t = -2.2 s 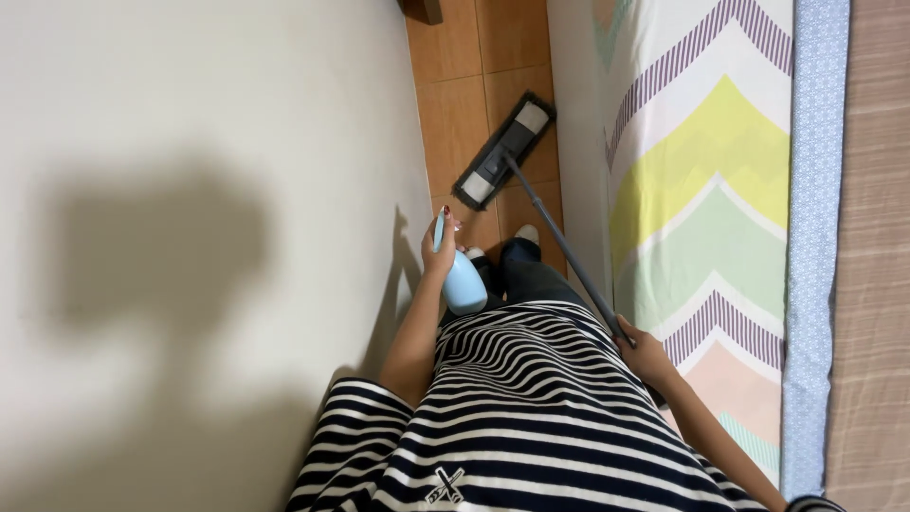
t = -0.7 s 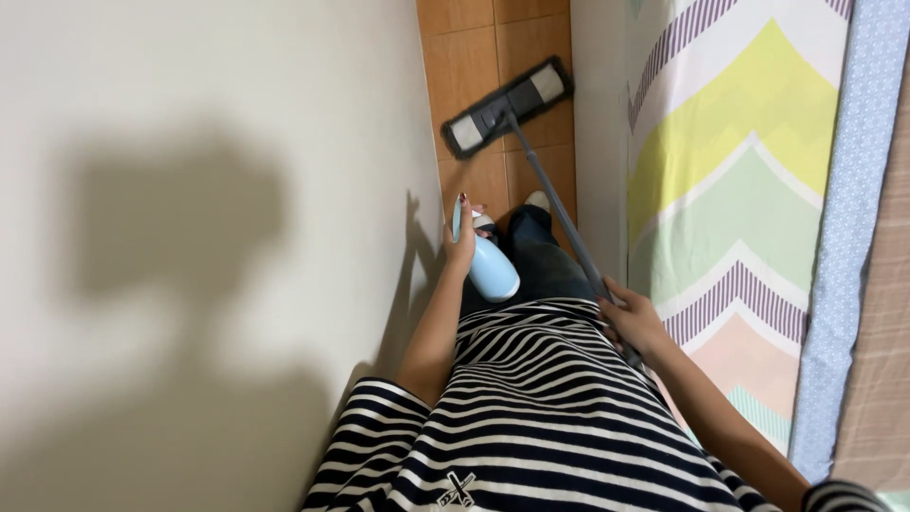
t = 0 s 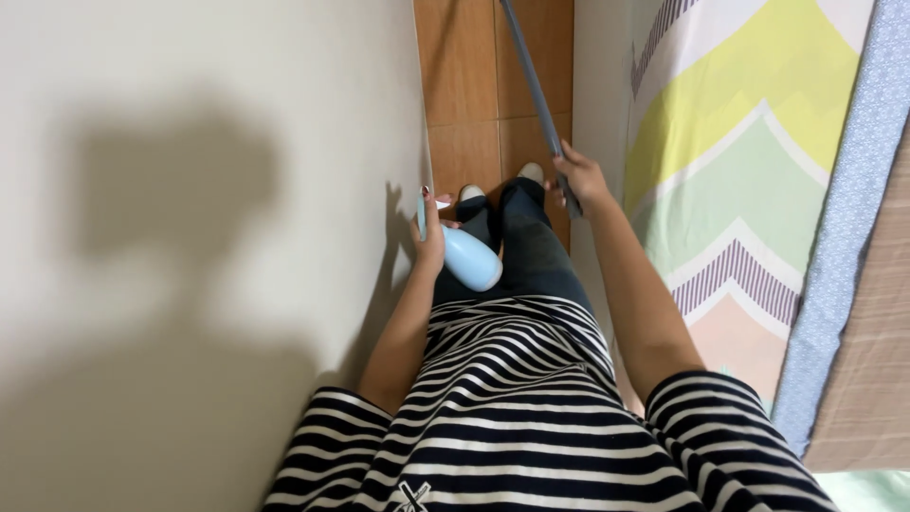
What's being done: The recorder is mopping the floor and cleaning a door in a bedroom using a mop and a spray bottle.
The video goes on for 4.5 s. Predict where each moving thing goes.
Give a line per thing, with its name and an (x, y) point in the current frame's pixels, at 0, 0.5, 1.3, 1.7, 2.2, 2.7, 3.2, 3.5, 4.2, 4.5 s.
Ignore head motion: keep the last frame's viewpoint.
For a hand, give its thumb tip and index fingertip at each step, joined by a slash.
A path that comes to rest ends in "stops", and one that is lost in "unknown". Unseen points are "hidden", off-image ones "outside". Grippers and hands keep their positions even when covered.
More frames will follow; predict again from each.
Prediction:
gray flat mop: (529, 71) (543, 183) (576, 3) outside (573, 14) (533, 176) (533, 117) (535, 147) (559, 339) (550, 355)
light blue spray bottle: (464, 253) (492, 253) (470, 262) (484, 261) (490, 251) (482, 254) (484, 273) (486, 297) (507, 385) (485, 386)
left hand: (427, 195)/(448, 198) (483, 186)/(497, 196) (438, 207)/(457, 212) (452, 206)/(469, 211) (464, 194)/(482, 203) (462, 198)/(472, 205) (457, 221)/(464, 221) (454, 252)/(465, 252) (483, 334)/(497, 336) (468, 329)/(483, 337)
right hand: (557, 159)/(556, 144) (607, 358)/(610, 334) (609, 74)/(612, 56) (623, 13)/outside (644, 163)/(649, 143) (608, 354)/(611, 334) (555, 212)/(558, 197) (551, 221)/(556, 202) (632, 494)/(628, 465) outside/(621, 504)

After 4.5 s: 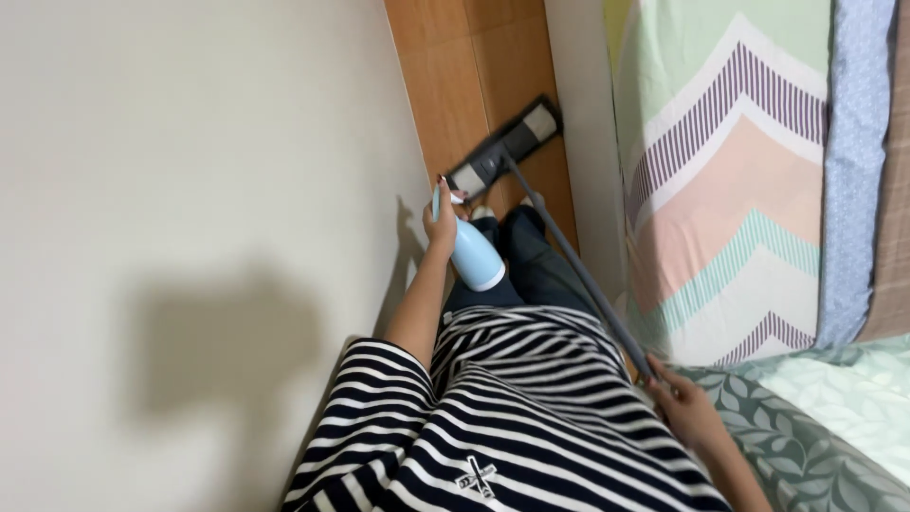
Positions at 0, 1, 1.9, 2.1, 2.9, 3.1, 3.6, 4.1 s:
gray flat mop: (540, 208) (539, 226) (563, 244) (561, 245) (512, 139) (510, 131) (545, 241) (530, 169)
light blue spray bottle: (472, 250) (471, 266) (483, 314) (489, 321) (473, 348) (467, 350) (482, 327) (499, 321)
left hand: (441, 179)/(462, 197) (471, 189)/(476, 213) (473, 245)/(477, 268) (480, 258)/(478, 270) (449, 296)/(462, 297) (441, 299)/(454, 301) (441, 276)/(462, 280) (463, 269)/(483, 274)
right hand: (651, 383)/(647, 359) (627, 394)/(627, 368) (683, 383)/(675, 359) (680, 381)/(674, 361) (536, 187)/(536, 172) (538, 183)/(536, 172) (643, 393)/(641, 374) (616, 286)/(607, 273)

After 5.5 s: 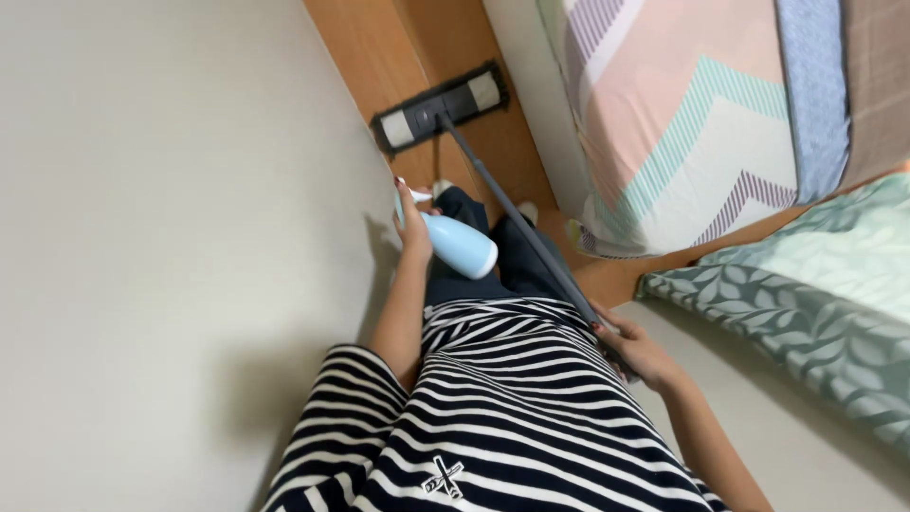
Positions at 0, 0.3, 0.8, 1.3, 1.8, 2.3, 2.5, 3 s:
gray flat mop: (485, 174) (557, 216) (685, 316) (751, 437) (883, 498) outside outside outside
light blue spray bottle: (452, 240) (477, 257) (541, 304) (599, 336) (693, 374) (804, 363) (862, 340) outside
left hand: (397, 183)/(423, 191) (431, 194)/(453, 203) (548, 237)/(548, 244) (655, 283)/(632, 288) (765, 340)/(732, 340) (888, 327)/(844, 327) outside/(903, 304) outside
right hand: (593, 328)/(589, 300) (596, 318)/(597, 289) (741, 343)/(707, 357) (816, 493)/(785, 502) outside outside outside outside

